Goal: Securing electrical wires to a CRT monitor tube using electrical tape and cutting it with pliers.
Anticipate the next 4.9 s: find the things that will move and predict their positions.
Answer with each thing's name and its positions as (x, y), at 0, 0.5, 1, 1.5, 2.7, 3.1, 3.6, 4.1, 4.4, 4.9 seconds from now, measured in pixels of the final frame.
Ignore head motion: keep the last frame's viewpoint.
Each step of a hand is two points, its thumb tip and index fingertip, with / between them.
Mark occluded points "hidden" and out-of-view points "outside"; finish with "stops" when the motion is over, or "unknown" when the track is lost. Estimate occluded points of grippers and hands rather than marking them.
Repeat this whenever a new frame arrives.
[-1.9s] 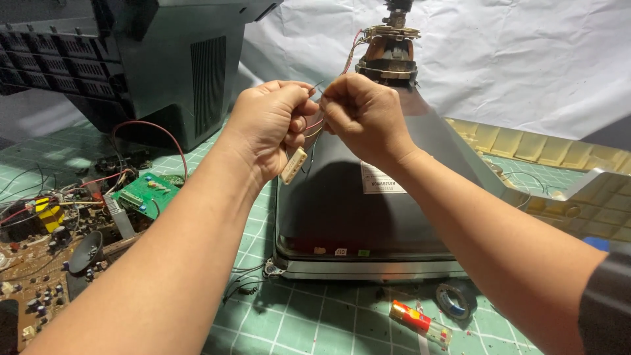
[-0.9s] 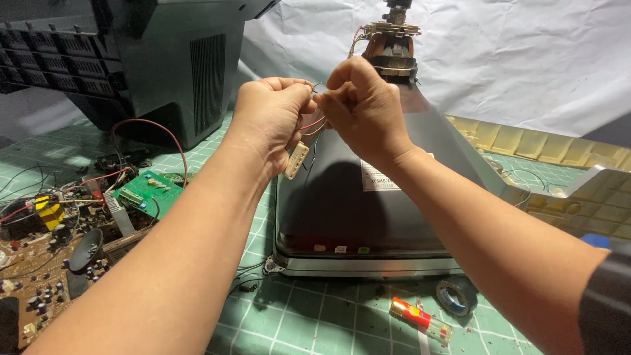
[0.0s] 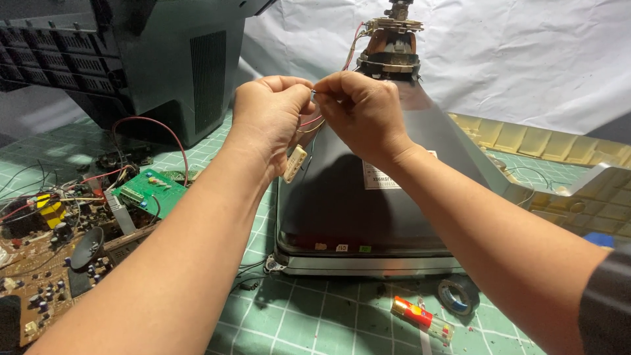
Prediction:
colored wire bundle with cream connector: (311, 119) (311, 115) (312, 109) (308, 113) (316, 117) (317, 118) (321, 109) (314, 116) (323, 103) (313, 116)
left hand: (311, 101)/(314, 86) (306, 95)/(316, 83) (310, 99)/(322, 88) (310, 101)/(316, 87) (321, 93)/(313, 105) (321, 104)/(319, 106) (320, 103)/(316, 114) (323, 101)/(315, 104) (314, 99)/(314, 105) (306, 123)/(317, 120)
right hand: (325, 96)/(318, 92) (323, 93)/(316, 90) (319, 107)/(319, 102) (317, 92)/(321, 97) (314, 88)/(316, 88) (321, 94)/(325, 98) (320, 89)/(323, 95) (316, 90)/(317, 94) (320, 91)/(321, 96) (317, 100)/(315, 97)

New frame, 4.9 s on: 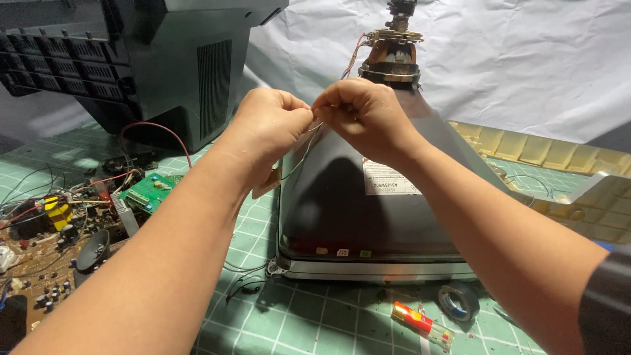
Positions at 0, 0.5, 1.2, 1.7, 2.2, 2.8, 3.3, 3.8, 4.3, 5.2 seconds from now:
colored wire bundle with cream connector: (314, 124) (318, 112) (314, 128) (323, 115) (326, 110) (315, 123) (314, 124) (315, 121) (308, 126) (310, 126)
left hand: (308, 131)/(319, 128) (308, 111)/(313, 115) (307, 121)/(316, 116) (315, 115)/(323, 113) (315, 112)/(321, 114) (312, 114)/(313, 116) (308, 122)/(318, 119) (308, 109)/(315, 109) (303, 124)/(316, 117) (319, 114)/(320, 119)
right hand: (318, 109)/(316, 106) (326, 115)/(321, 114) (322, 119)/(320, 120) (320, 110)/(320, 118) (322, 107)/(323, 117) (330, 98)/(333, 94) (324, 108)/(319, 109) (325, 118)/(320, 118) (324, 118)/(321, 116) (322, 117)/(316, 109)

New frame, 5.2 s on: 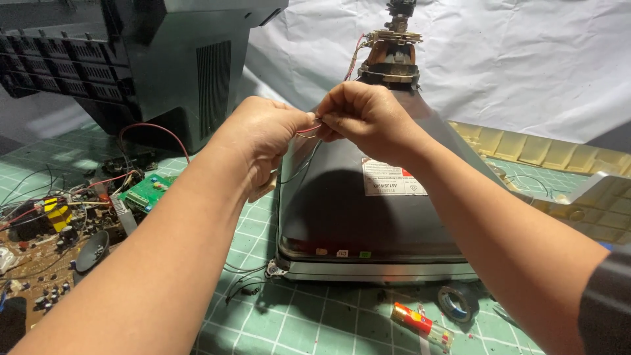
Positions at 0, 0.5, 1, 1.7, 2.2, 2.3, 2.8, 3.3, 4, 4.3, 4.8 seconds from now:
colored wire bundle with cream connector: (311, 128) (310, 131) (315, 135) (320, 130) (329, 134) (327, 137) (321, 144) stops
black electrical tape roll: (457, 303) (457, 303) (457, 303) (457, 303) (457, 303) (457, 303) (480, 291) (517, 246) (512, 220) (519, 238) (531, 234)
left hand: (319, 116)/(321, 121) (309, 113)/(311, 125) (321, 127)/(304, 133) (323, 124)/(320, 130) (327, 137)/(326, 140) (328, 143)/(328, 141) (333, 165)/(314, 142) (414, 191)/(410, 175) (506, 249)/(473, 246) (525, 274)/(446, 272) (523, 274)/(513, 258)
right hand: (322, 119)/(316, 111) (322, 120)/(316, 114) (320, 124)/(314, 118) (360, 118)/(351, 100) (515, 239)/(505, 236) (501, 276)/(496, 273) (488, 307)/(478, 288) (513, 265)/(490, 244) (492, 270)/(476, 221) (498, 265)/(491, 225) (492, 247)/(484, 234)

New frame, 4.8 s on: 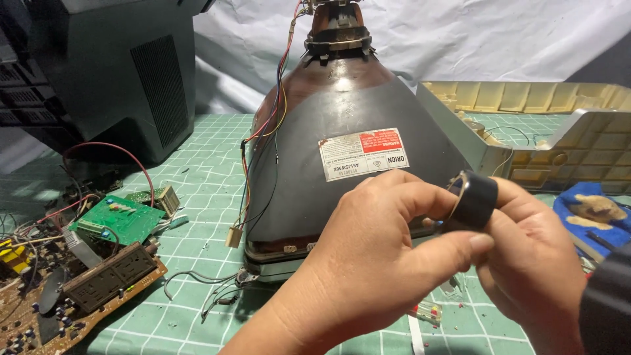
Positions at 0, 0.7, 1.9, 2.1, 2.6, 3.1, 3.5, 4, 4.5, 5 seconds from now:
black electrical tape roll: (471, 202) (464, 201) (456, 224) (455, 227) (462, 218) (455, 210) (435, 206) (426, 201) (422, 201) (421, 196)
left hand: (481, 243)/(474, 225) (481, 224)/(433, 249) (496, 260)/(447, 253) (493, 264)/(447, 254) (501, 240)/(442, 264) (457, 207)/(466, 242) (470, 226)/(449, 244) (470, 247)/(454, 231) (455, 240)/(447, 228) (466, 240)/(448, 228)
right hand: (463, 210)/(453, 198) (502, 200)/(476, 168) (493, 216)/(489, 206) (490, 218)/(488, 217) (499, 194)/(491, 196) (510, 198)/(490, 187) (495, 216)/(494, 196) (494, 215)/(504, 196) (474, 218)/(475, 221) (488, 204)/(495, 184)

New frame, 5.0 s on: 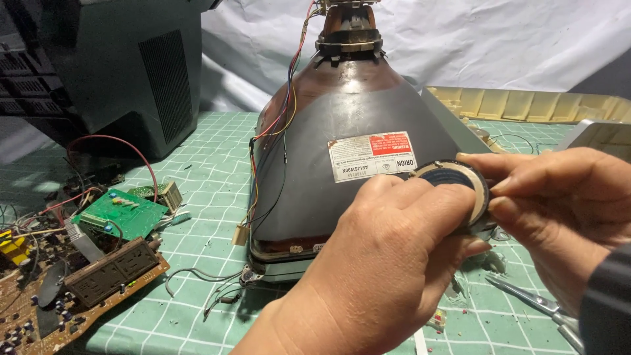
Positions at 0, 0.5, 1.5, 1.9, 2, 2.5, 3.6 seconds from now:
black electrical tape roll: (451, 197) (441, 208) (439, 212) (414, 193) (426, 197) (433, 207) (412, 202)
left hand: (481, 244)/(464, 231) (468, 255)/(452, 241) (467, 261)/(435, 255) (454, 235)/(416, 239) (460, 240)/(416, 244) (465, 253)/(425, 252) (441, 241)/(419, 241)
right hand: (502, 210)/(510, 190) (486, 221)/(490, 212) (487, 209)/(481, 219) (514, 211)/(510, 211) (508, 200)/(511, 186) (482, 198)/(480, 196) (479, 224)/(469, 222)

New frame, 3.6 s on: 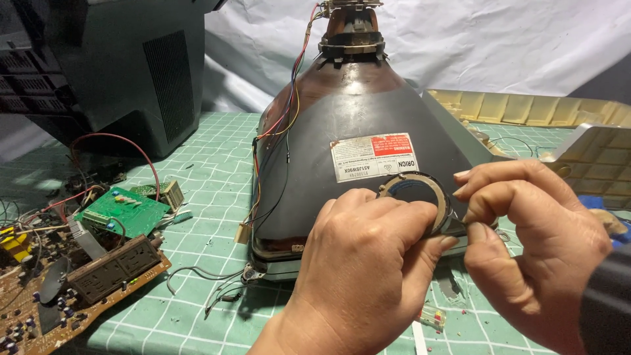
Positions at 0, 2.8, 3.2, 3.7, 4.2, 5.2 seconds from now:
black electrical tape roll: (415, 205) (389, 217) (391, 220) (399, 225) (394, 218) (423, 252)
gray-handled cutting pliers: hidden (557, 233) (481, 219) (474, 212) (472, 218) (523, 248)
left hand: (444, 244)/(422, 244) (385, 186)/(380, 191) (388, 188)/(389, 190) (416, 201)/(418, 198) (415, 208)/(416, 206) (426, 238)/(421, 200)
right hand: (482, 228)/(472, 226) (544, 284)/(559, 243) (503, 277)/(493, 211) (495, 270)/(484, 209) (487, 270)/(503, 220) (533, 304)/(542, 262)

